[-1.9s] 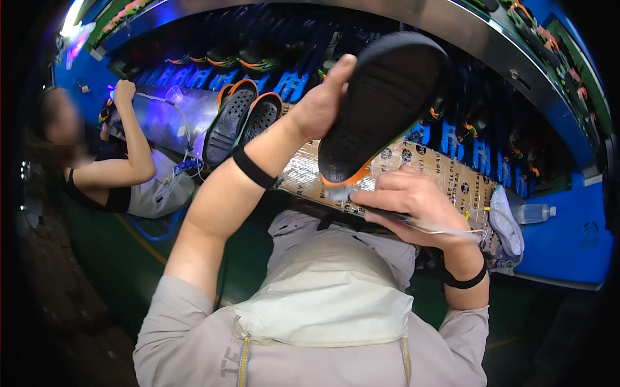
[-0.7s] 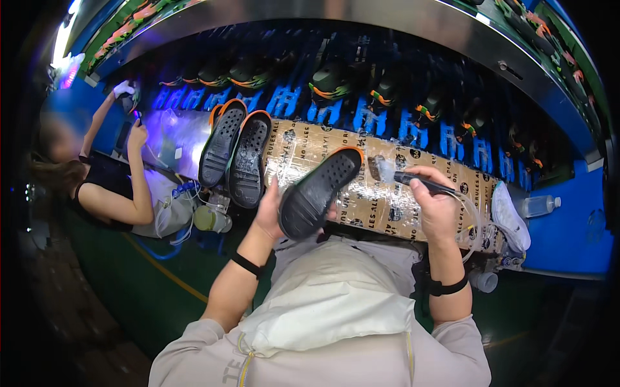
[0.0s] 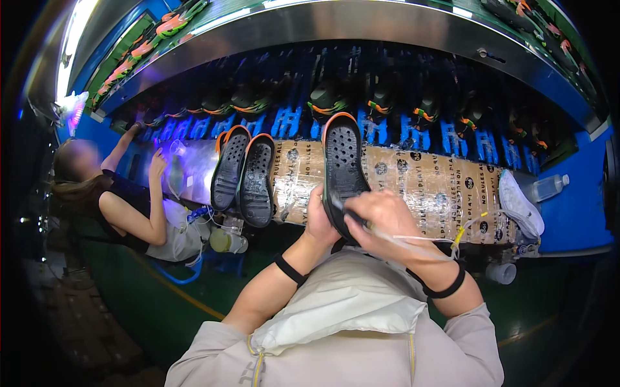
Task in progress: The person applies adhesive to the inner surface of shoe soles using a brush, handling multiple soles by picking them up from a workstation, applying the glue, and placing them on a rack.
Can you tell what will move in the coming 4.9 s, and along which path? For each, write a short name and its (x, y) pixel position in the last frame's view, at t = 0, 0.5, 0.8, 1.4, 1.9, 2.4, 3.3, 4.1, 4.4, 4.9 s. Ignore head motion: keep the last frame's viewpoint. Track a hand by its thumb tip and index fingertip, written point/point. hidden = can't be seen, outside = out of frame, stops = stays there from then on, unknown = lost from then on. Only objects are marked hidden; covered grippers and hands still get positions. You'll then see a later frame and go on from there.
black shoe sole with orange and green trim: (344, 174) (348, 185) (346, 182) (324, 161) (307, 146) (308, 133) (388, 155) (369, 182) (356, 182) (339, 183)
glue brush with black handle and feed tube: (358, 219) (354, 166) (361, 162) (347, 192) (368, 207) (363, 249) (377, 242) (421, 141) (370, 180) (363, 221)
left hand: (322, 184)/(356, 177) (317, 185)/(355, 173) (311, 183)/(353, 173) (289, 176)/(334, 160) (273, 156)/(335, 140) (257, 149)/(340, 130) (343, 136)/(367, 141) (341, 170)/(369, 173) (325, 172)/(356, 174) (310, 176)/(343, 173)
right hand: (352, 218)/(351, 206) (347, 168)/(347, 152) (352, 172)/(350, 156) (342, 210)/(334, 193) (359, 218)/(353, 206) (360, 260)/(345, 243) (379, 250)/(363, 237) (416, 154)/(413, 140) (374, 199)/(366, 181) (356, 223)/(349, 208)

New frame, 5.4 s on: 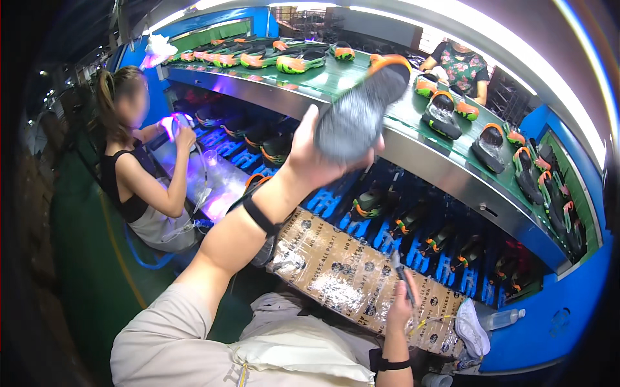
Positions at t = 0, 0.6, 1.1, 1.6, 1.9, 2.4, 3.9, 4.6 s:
black shoe sole with orange and green trim: (362, 109) (340, 74) (364, 80) (364, 80) (364, 80) (364, 80) hidden hidden
black shoe sole with orange and green trim: hidden (306, 59) (306, 59) (287, 57) (292, 124) (327, 262) (334, 272) (322, 253)
glue brush with black handle and feed tube: (404, 279) (371, 288) (369, 287) (368, 290) (372, 286) (375, 271) (364, 258) (334, 278)
left hand: (317, 107)/(371, 121) (334, 86)/(315, 61) (297, 58)/(299, 48) (270, 65)/(258, 53) (291, 123)/(298, 123) (301, 237)/(339, 245) (314, 245)/(348, 253) (297, 226)/(338, 233)
right hand: (400, 282)/(405, 272) (367, 289)/(373, 279) (363, 288)/(370, 277) (360, 287)/(367, 276) (369, 288)/(373, 280) (370, 270)/(372, 262) (353, 264)/(356, 252) (330, 284)/(330, 273)

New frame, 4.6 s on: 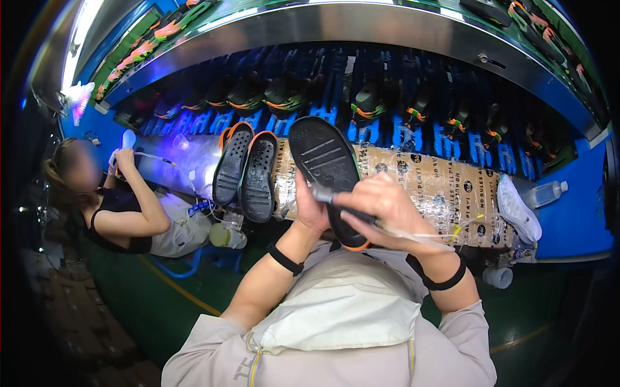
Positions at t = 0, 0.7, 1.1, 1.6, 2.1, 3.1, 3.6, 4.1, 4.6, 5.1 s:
black shoe sole with orange and green trim: (329, 180) (292, 141) (345, 123) (382, 155) (346, 130) (340, 188) (337, 181) (330, 182) (332, 173) (337, 151)
glue brush with black handle and feed tube: (351, 208) (359, 220) (359, 209) (367, 201) (366, 212) (377, 168) (352, 213) (332, 187) (349, 171) (382, 175)
left hand: (290, 163)/(338, 149) (249, 131)/(317, 118) (294, 98)/(344, 93) (392, 120)/(382, 151) (322, 103)/(344, 122) (319, 185)/(353, 179) (316, 185)/(348, 176) (302, 185)/(342, 173) (303, 174)/(342, 159) (307, 154)/(353, 146)
right hand: (350, 216)/(344, 204) (348, 229)/(338, 210) (356, 218)/(343, 200) (357, 210)/(342, 196) (365, 220)/(352, 205) (369, 169)/(367, 159) (347, 213)/(343, 199) (330, 185)/(325, 166) (341, 180)/(338, 164) (372, 193)/(372, 173)

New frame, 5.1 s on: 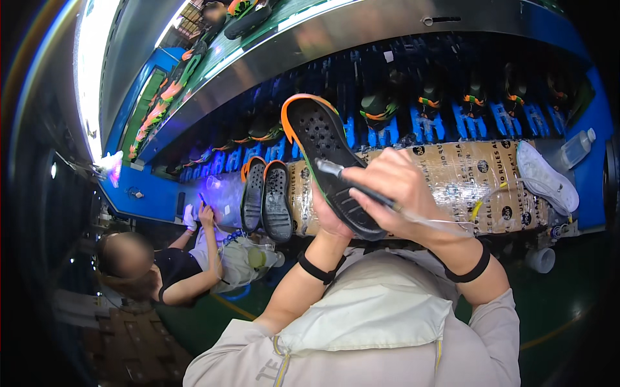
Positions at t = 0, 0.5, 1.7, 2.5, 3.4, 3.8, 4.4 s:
black shoe sole with orange and green trim: (332, 166) (316, 153) (377, 125) (379, 161) (339, 178) (222, 39) (222, 39)
glue brush with black handle and feed tube: (358, 185) (370, 200) (355, 220) (361, 193) (432, 157) (420, 179) (418, 181)
left hand: (306, 176)/(345, 158) (291, 164)/(342, 140) (306, 139)/(338, 134) (325, 150)/(353, 153) (293, 175)/(320, 167) (187, 99)/(212, 80) (203, 49)/(192, 49)
right hand: (354, 204)/(346, 186) (366, 222)/(355, 206) (360, 238)/(340, 225) (364, 204)/(351, 188) (427, 162)/(426, 146) (419, 183)/(418, 170) (417, 186)/(416, 174)

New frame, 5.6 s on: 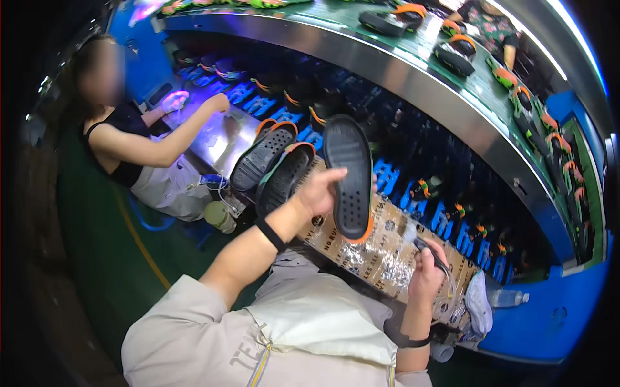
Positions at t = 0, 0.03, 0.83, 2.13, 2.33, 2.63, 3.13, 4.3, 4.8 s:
black shoe sole with orange and green trim: (350, 179) (352, 190) (362, 235) (358, 221) (354, 210) (347, 185) (347, 157) (391, 192) (323, 222)
glue brush with black handle and feed tube: (426, 250) (423, 249) (389, 216) (377, 236) (365, 248) (350, 255) (366, 256) (367, 258) (420, 243)
left hand: (340, 161)/(361, 159) (342, 170)/(364, 169) (338, 199)/(375, 210) (333, 182)/(373, 192) (326, 171)/(373, 182) (318, 150)/(371, 167) (302, 120)/(381, 143) (422, 159)/(403, 187) (293, 188)/(331, 210)
right hand: (425, 250)/(426, 241) (421, 249)/(422, 239) (383, 213)/(384, 203) (372, 239)/(375, 224) (360, 247)/(361, 232) (352, 252)/(352, 236) (353, 262)/(354, 245) (364, 263)/(354, 245) (413, 242)/(415, 232)

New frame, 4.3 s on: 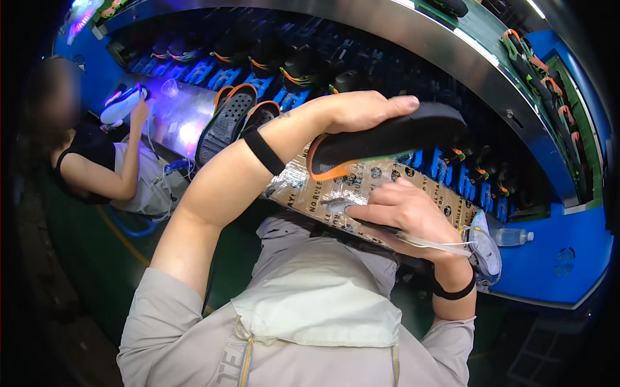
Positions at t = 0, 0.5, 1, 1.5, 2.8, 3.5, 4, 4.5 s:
black shoe sole with orange and green trim: (386, 141) (311, 187) (340, 178) (346, 171) (331, 153) (322, 118) (327, 95) (391, 126)
glue brush with black handle and feed tube: (373, 222) (425, 194) (390, 171) (366, 172) (365, 180) (355, 215) (372, 211) (386, 216)
left hand: (417, 100)/(397, 134) (273, 155)/(319, 172) (314, 171)/(353, 177) (319, 168)/(353, 168) (300, 150)/(347, 147) (290, 123)/(352, 126) (280, 99)/(360, 109) (347, 100)/(381, 117)
right hand: (371, 227)/(355, 209) (417, 193)/(417, 182) (384, 168)/(383, 160) (359, 170)/(363, 158) (353, 186)/(354, 171) (347, 223)/(343, 205) (360, 224)/(356, 203) (370, 237)/(363, 216)

